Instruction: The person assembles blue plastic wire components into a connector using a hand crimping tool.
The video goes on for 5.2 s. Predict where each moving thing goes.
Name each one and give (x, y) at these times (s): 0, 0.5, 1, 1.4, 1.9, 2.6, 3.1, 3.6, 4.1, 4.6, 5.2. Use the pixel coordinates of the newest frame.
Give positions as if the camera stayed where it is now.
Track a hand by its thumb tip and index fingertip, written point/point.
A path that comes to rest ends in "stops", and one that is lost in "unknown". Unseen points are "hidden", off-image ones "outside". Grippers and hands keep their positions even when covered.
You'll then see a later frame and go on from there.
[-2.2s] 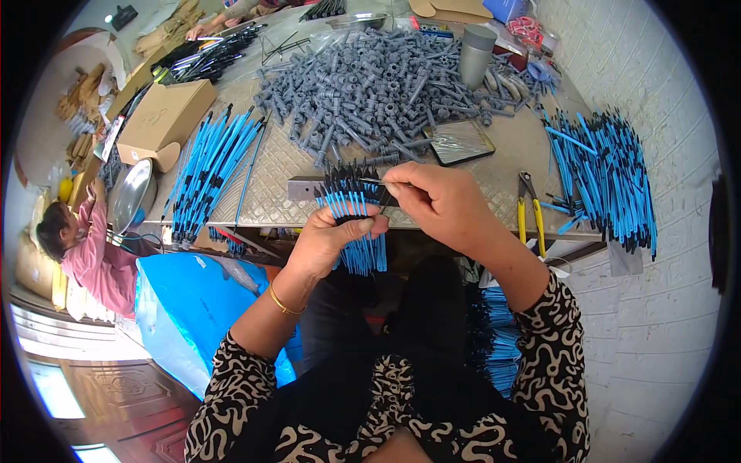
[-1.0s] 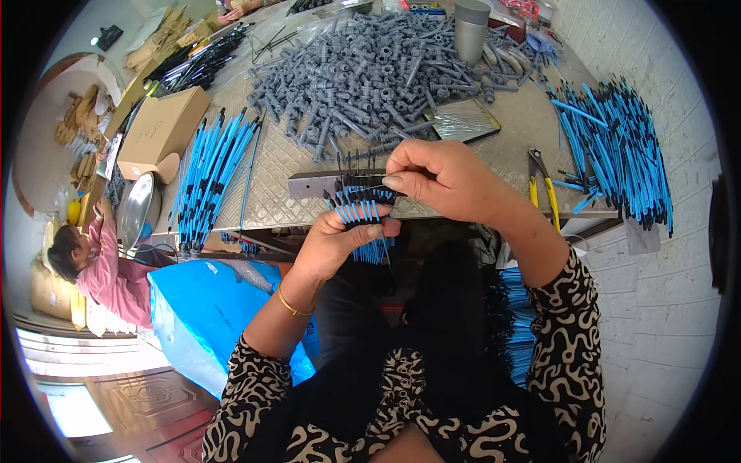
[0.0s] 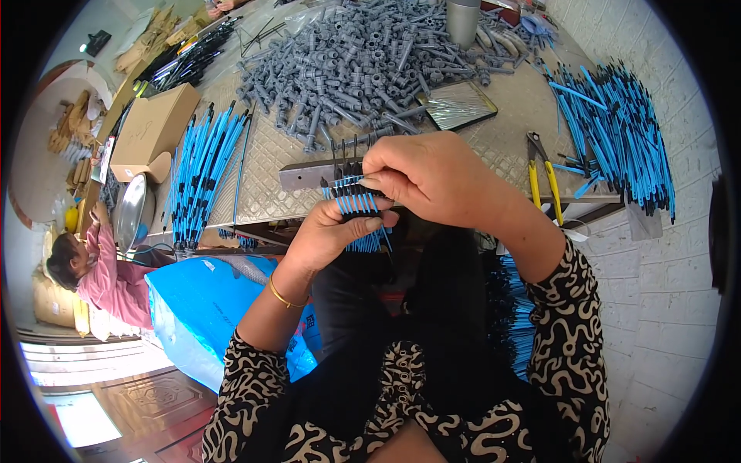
thin metal wire: (347, 183) (331, 176) (342, 183) (348, 190) (352, 202) (360, 220) (356, 221) (366, 228) stops
thin metal wire: hidden hidden hidden hidden hidden (362, 190) (360, 187) (361, 194) (366, 192) (353, 191) (343, 190)
left hand: (377, 225)/(387, 204) (379, 217)/(388, 205) (373, 219)/(382, 208) (370, 222)/(381, 210) (372, 230)/(383, 218) (376, 241)/(388, 229) (378, 241)/(389, 231) (381, 243)/(390, 235) (380, 245)/(392, 237) (379, 245)/(391, 235) (377, 245)/(390, 232)
right hand: (378, 181)/(383, 172) (359, 180)/(361, 173) (418, 177)/(404, 161) (411, 176)/(396, 162) (414, 190)/(393, 175) (380, 207)/(360, 182) (376, 201)/(358, 181) (373, 200)/(356, 184) (370, 203)/(357, 191) (363, 196)/(354, 186) (354, 197)/(350, 187)

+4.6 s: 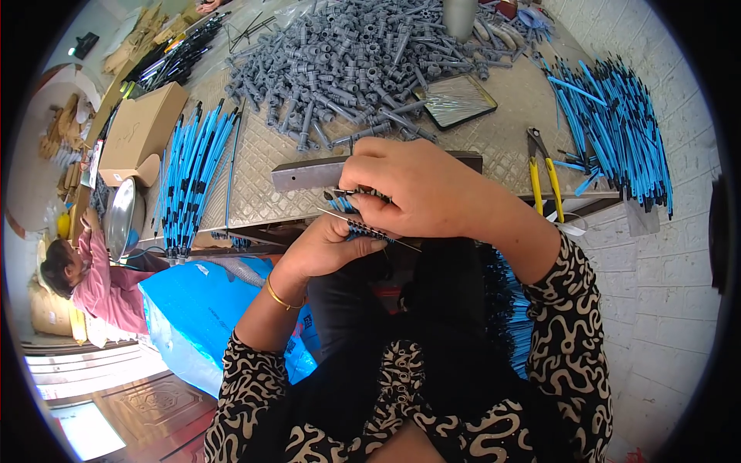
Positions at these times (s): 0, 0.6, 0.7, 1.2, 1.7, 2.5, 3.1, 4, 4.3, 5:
bundle of blue and black ribs: (348, 208) (346, 213) (354, 223) (353, 212) (353, 211) (351, 202) stops
thin metal wire: (368, 229) (367, 232) (374, 236) (340, 197) (348, 192) (338, 194) (336, 199) (338, 202) (340, 204) (345, 209)
thin metal wire: (354, 192) (343, 192) (334, 190) (292, 179) (295, 178) (345, 163) (343, 171) (337, 171) (337, 173) (337, 178)
left hand: (380, 246)/(392, 236) (378, 246)/(391, 232) (377, 248)/(390, 232) (368, 225)/(378, 211) (370, 227)/(379, 213) (367, 226)/(379, 212) (366, 229)/(372, 216) (366, 230)/(376, 217) unknown
right hand: (365, 198)/(355, 187) (355, 199)/(351, 188) (348, 197)/(349, 187) (315, 180)/(320, 173) (310, 180)/(320, 174) (381, 166)/(388, 170) (458, 99)/(460, 94) (384, 166)/(384, 161) (403, 153)/(402, 151) (439, 151)/(429, 141)

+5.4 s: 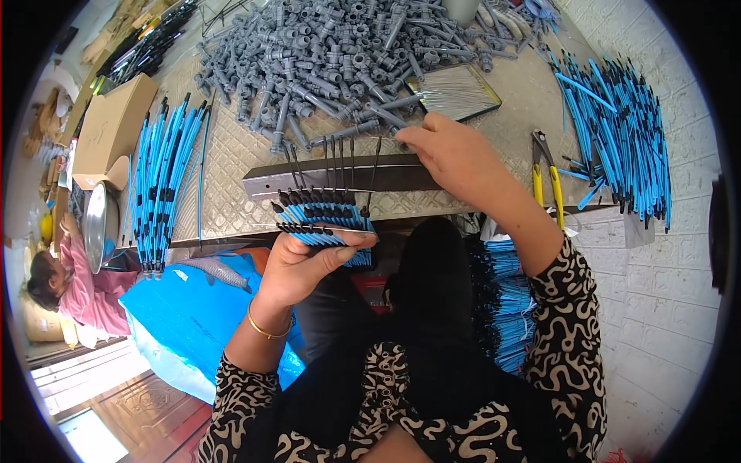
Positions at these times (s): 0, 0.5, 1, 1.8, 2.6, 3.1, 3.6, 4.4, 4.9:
bundle of blue and black ribs: (329, 218) (328, 215) (317, 218) (297, 224) (305, 228) (343, 318) (364, 339) (356, 304) (354, 276)
thin metal wire: (326, 227) (325, 228) (312, 231) (285, 226) (281, 221) (301, 350) (327, 353) (340, 245) (336, 221)
thin metal wire: (315, 191) (316, 189) (299, 192) (279, 195) (283, 192) (341, 355) (339, 337) (349, 242) (336, 226)
left hand: (350, 256)/(360, 240) (352, 254)/(362, 241) (334, 260)/(344, 244) (297, 273)/(316, 250) (293, 261)/(310, 244) (331, 361)/(341, 353) (350, 375)/(352, 351) (357, 281)/(350, 254) (303, 242)/(296, 224)
right hand: (419, 151)/(406, 138) (396, 146)/(377, 132) (358, 145)/(344, 137) (322, 152)/(314, 145) (346, 174)/(319, 158) (392, 261)/(382, 248) (400, 348)/(377, 327) (342, 295)/(344, 288) (337, 277)/(339, 276)

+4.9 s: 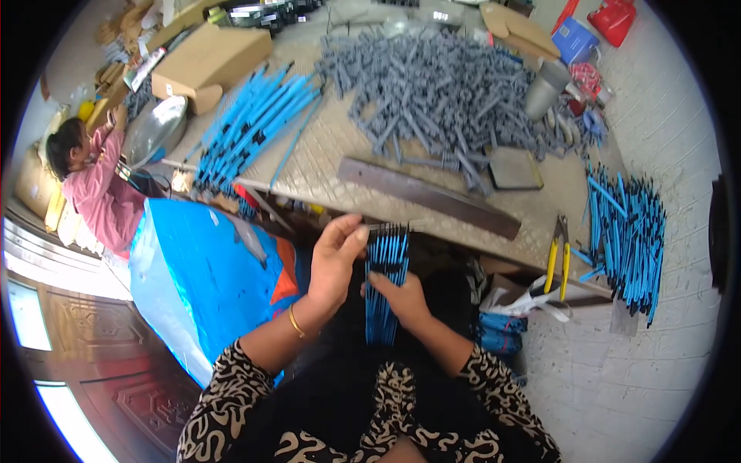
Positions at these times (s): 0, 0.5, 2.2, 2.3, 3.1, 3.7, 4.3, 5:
grey plastic connector: hidden hidden (356, 225) (357, 224) (360, 224) (362, 237) (369, 236) (368, 241)
left hand: (362, 231)/(360, 215) (342, 167)/(341, 154) (352, 232)/(356, 216) (354, 236)/(357, 217) (360, 239)/(358, 217) (359, 253)/(362, 230) (365, 253)/(369, 231) (362, 259)/(372, 231)
right hand: (371, 276)/(369, 278) (377, 272)/(373, 279) (364, 285)/(362, 288) (363, 285)/(361, 288) (366, 286)/(364, 290) (373, 286)/(362, 292) (372, 285)/(363, 293) (378, 283)/(357, 292)

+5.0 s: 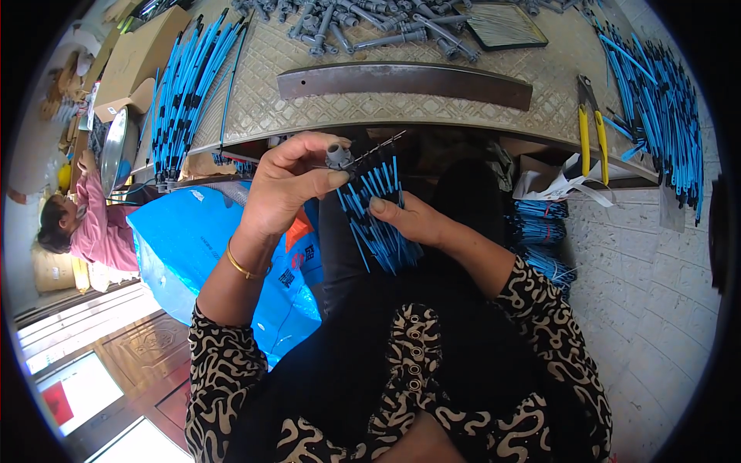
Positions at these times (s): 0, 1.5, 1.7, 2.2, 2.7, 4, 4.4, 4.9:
bundle of blue and black ribs: (375, 212) (382, 212) (387, 212) (385, 214) (419, 224) (427, 220) (409, 221) (421, 216)
thin metal wire: (373, 149) (380, 135) (378, 134) (380, 140) (416, 146) (422, 144) (398, 137) (420, 149)
grey plastic connector: (338, 156) (345, 139) (350, 144) (350, 151) (390, 155) (404, 146) (373, 145) (394, 143)
left hand: (338, 180)/(339, 143) (355, 160)/(347, 136) (356, 167)/(358, 141) (365, 178)/(365, 150) (390, 173)/(407, 147) (416, 159)/(423, 136) (404, 154)/(399, 151) (414, 152)/(424, 147)
right hand: (370, 202)/(357, 216) (381, 195)/(383, 175) (388, 192)/(379, 175) (382, 202)/(390, 199) (423, 200)/(400, 190) (424, 188)/(404, 200) (401, 193)/(400, 194) (422, 188)/(422, 175)

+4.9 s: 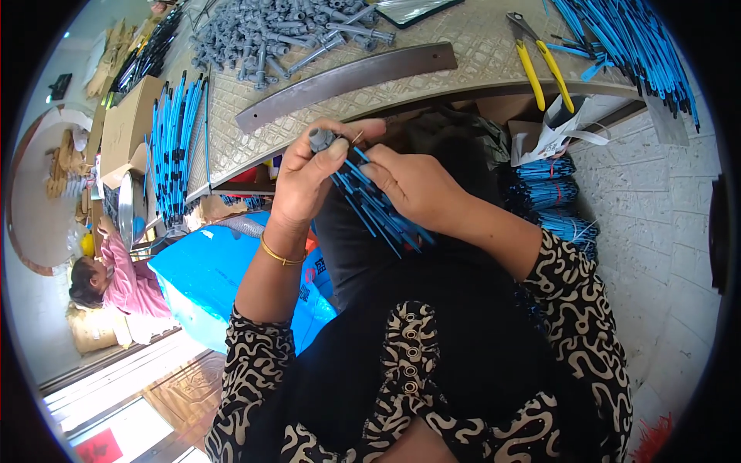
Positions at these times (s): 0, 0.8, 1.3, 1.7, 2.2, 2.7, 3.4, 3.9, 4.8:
bundle of blue and black ribs: (373, 199) (369, 209) (371, 216) (372, 223) (383, 223) (396, 211) (395, 220) (398, 228) (399, 227)
thin metal wire: (353, 139) (343, 156) (350, 167) (350, 177) (373, 190) (380, 185) (389, 178) (398, 189) (398, 184)
grey plastic connector: (322, 141) (324, 157) (329, 168) (328, 181) (352, 190) (365, 184) (367, 186) (379, 192) (381, 186)
yellow-handled pliers: (534, 51) (534, 51) (534, 51) (534, 51) (534, 51) (534, 51) (536, 40) (453, 166) (448, 145)
left hand: (340, 144)/(353, 136) (327, 160)/(355, 154) (365, 165)/(354, 161) (359, 171)/(350, 170) (380, 185)/(366, 183) (394, 182)/(379, 182) (399, 181)/(386, 182) (405, 198)/(392, 192) (409, 196)/(397, 188)
right hand: (368, 173)/(370, 163) (362, 190)/(373, 180) (370, 198)/(375, 187) (375, 205)/(375, 191) (393, 188)/(382, 162) (390, 188)/(395, 177) (543, 46)/(546, 56) (486, 181)/(470, 162) (475, 139)/(447, 118)

